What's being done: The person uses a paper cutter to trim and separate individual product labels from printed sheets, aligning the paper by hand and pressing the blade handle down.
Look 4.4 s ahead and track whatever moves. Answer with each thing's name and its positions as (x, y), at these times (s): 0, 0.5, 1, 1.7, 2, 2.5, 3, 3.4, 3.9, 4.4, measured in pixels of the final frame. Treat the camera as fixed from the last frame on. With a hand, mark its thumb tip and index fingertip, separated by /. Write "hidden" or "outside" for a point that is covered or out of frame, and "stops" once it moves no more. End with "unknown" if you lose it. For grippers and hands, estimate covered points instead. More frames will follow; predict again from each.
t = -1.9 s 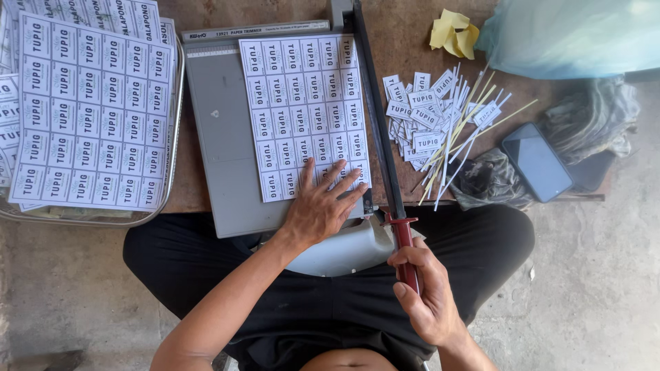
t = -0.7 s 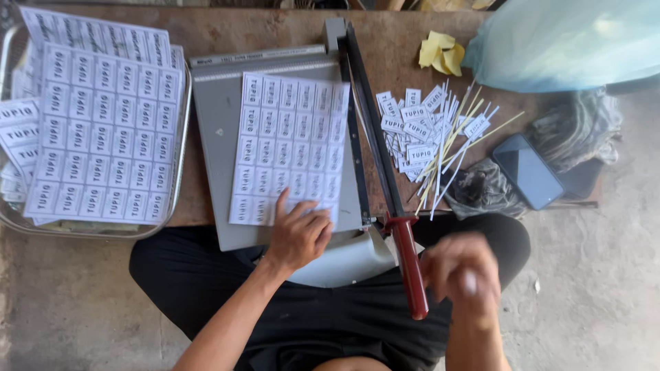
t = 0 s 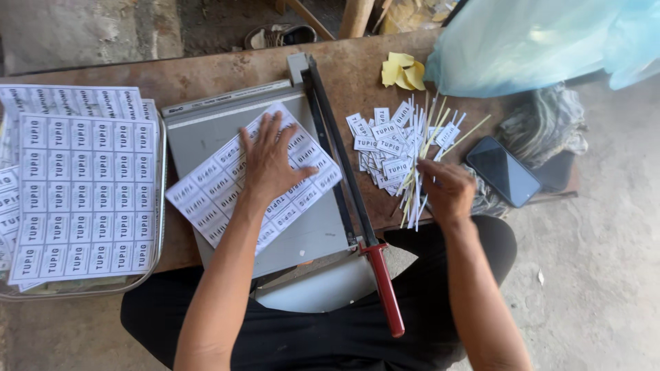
TUPIG label sheet: (254, 181) (256, 166) (258, 161) (258, 163) (258, 163) (259, 159) (260, 158) (259, 162) (260, 220) (270, 198)
paper cutter blade arm with red handle: (357, 201) (353, 189) (351, 191) (351, 191) (351, 192) (350, 186) (348, 182) (355, 193) stops
left hand: (317, 177)/(294, 130) (316, 192)/(310, 108) (316, 189)/(308, 103) (317, 189)/(308, 103) (318, 188)/(308, 103) (331, 214)/(336, 191) (331, 214)/(333, 193) (328, 220)/(331, 204) (292, 205)/(260, 186) (319, 192)/(279, 153)
right hand: (421, 166)/(418, 160) (373, 310)/(366, 267) (374, 316)/(367, 281) (372, 317)/(366, 281) (373, 316)/(366, 281) (371, 310)/(364, 275) (373, 302)/(368, 279) (439, 308)/(413, 279) (333, 148)/(332, 147) (329, 143)/(329, 142)

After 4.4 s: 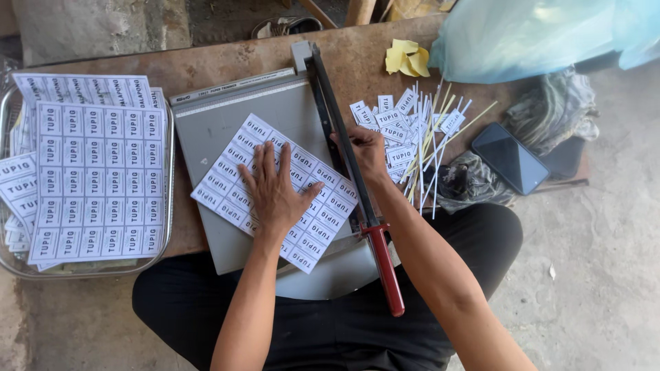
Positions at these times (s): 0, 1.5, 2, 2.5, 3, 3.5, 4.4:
TUPIG label sheet: (275, 193) (289, 157) (288, 157) (288, 156) (290, 152) (289, 152) (259, 201)
left hand: (324, 187)/(286, 148) (330, 189)/(316, 110) (330, 190)/(315, 110) (331, 190)/(316, 110) (346, 241)/(349, 209) (346, 241)/(346, 208) (289, 203)/(270, 187)
right hand: (335, 139)/(335, 138) (376, 306)/(373, 265) (375, 301)/(372, 263) (374, 305)/(371, 267) (376, 299)/(374, 262) (379, 297)/(377, 268) (339, 168)/(351, 146)

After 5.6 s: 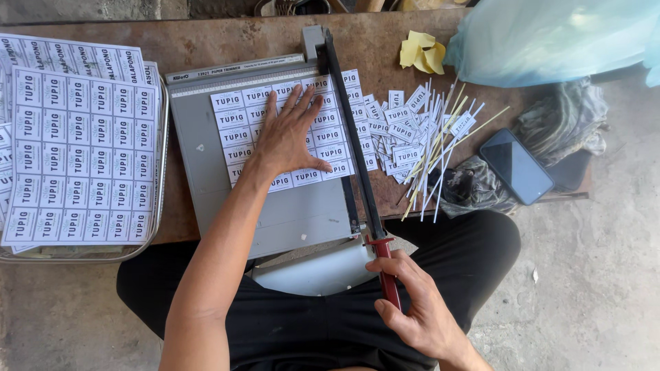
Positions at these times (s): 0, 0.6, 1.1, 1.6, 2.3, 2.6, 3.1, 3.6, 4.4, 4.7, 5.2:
TUPIG label sheet: (294, 132) (293, 132) (293, 129) (286, 134) (282, 131) (282, 131) (285, 134) (308, 125) stops
paper cutter blade arm with red handle: (363, 177) (361, 177) (362, 169) (359, 162) (356, 160) (357, 160) (371, 180) (371, 180) (363, 177) stops
strip of TUPIG labels: hidden hidden hidden (362, 122) (362, 122) (362, 122) (362, 122) (382, 112) (373, 117) stops
left hand: (329, 182)/(318, 98) (330, 178)/(320, 100) (337, 196)/(343, 173) (339, 197)/(343, 176) (338, 196)/(342, 175) (338, 195)/(342, 175) (341, 201)/(341, 172) (310, 162)/(284, 116) stops
right hand: (381, 308)/(371, 266) (377, 304)/(368, 266) (379, 299)/(369, 259) (371, 281)/(373, 263) (369, 278)/(372, 260) (368, 278)/(372, 260) (407, 174)/(415, 152) (397, 154)/(395, 146) (377, 307)/(373, 278) stops

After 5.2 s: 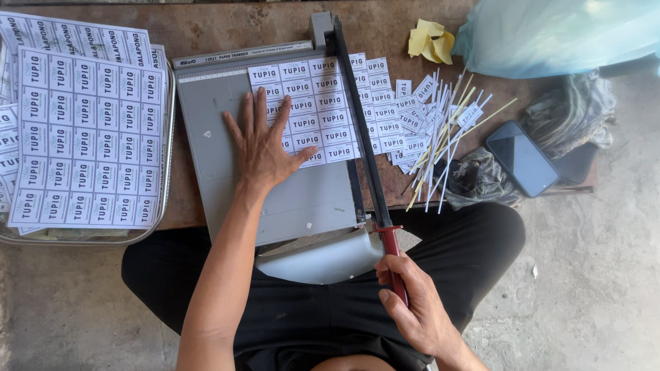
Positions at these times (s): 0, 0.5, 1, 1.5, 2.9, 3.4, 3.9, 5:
TUPIG label sheet: (313, 111) (313, 111) (302, 111) (301, 111) (326, 111) (331, 110) (330, 110) (320, 113)
paper cutter blade arm with red handle: (369, 165) (368, 164) (359, 150) (359, 151) (372, 175) (373, 172) (372, 169) (364, 153)
left hand: (318, 154)/(289, 101) (317, 153)/(288, 102) (317, 154)/(288, 101) (316, 154)/(288, 101) (327, 160)/(305, 99) (333, 158)/(310, 98) stops
right hand: (383, 295)/(378, 266) (382, 292)/(380, 270) (373, 277)/(375, 262) (372, 276)/(374, 261) (437, 156)/(451, 145) (380, 294)/(384, 280) (376, 291)/(381, 280) (376, 280)/(378, 271)

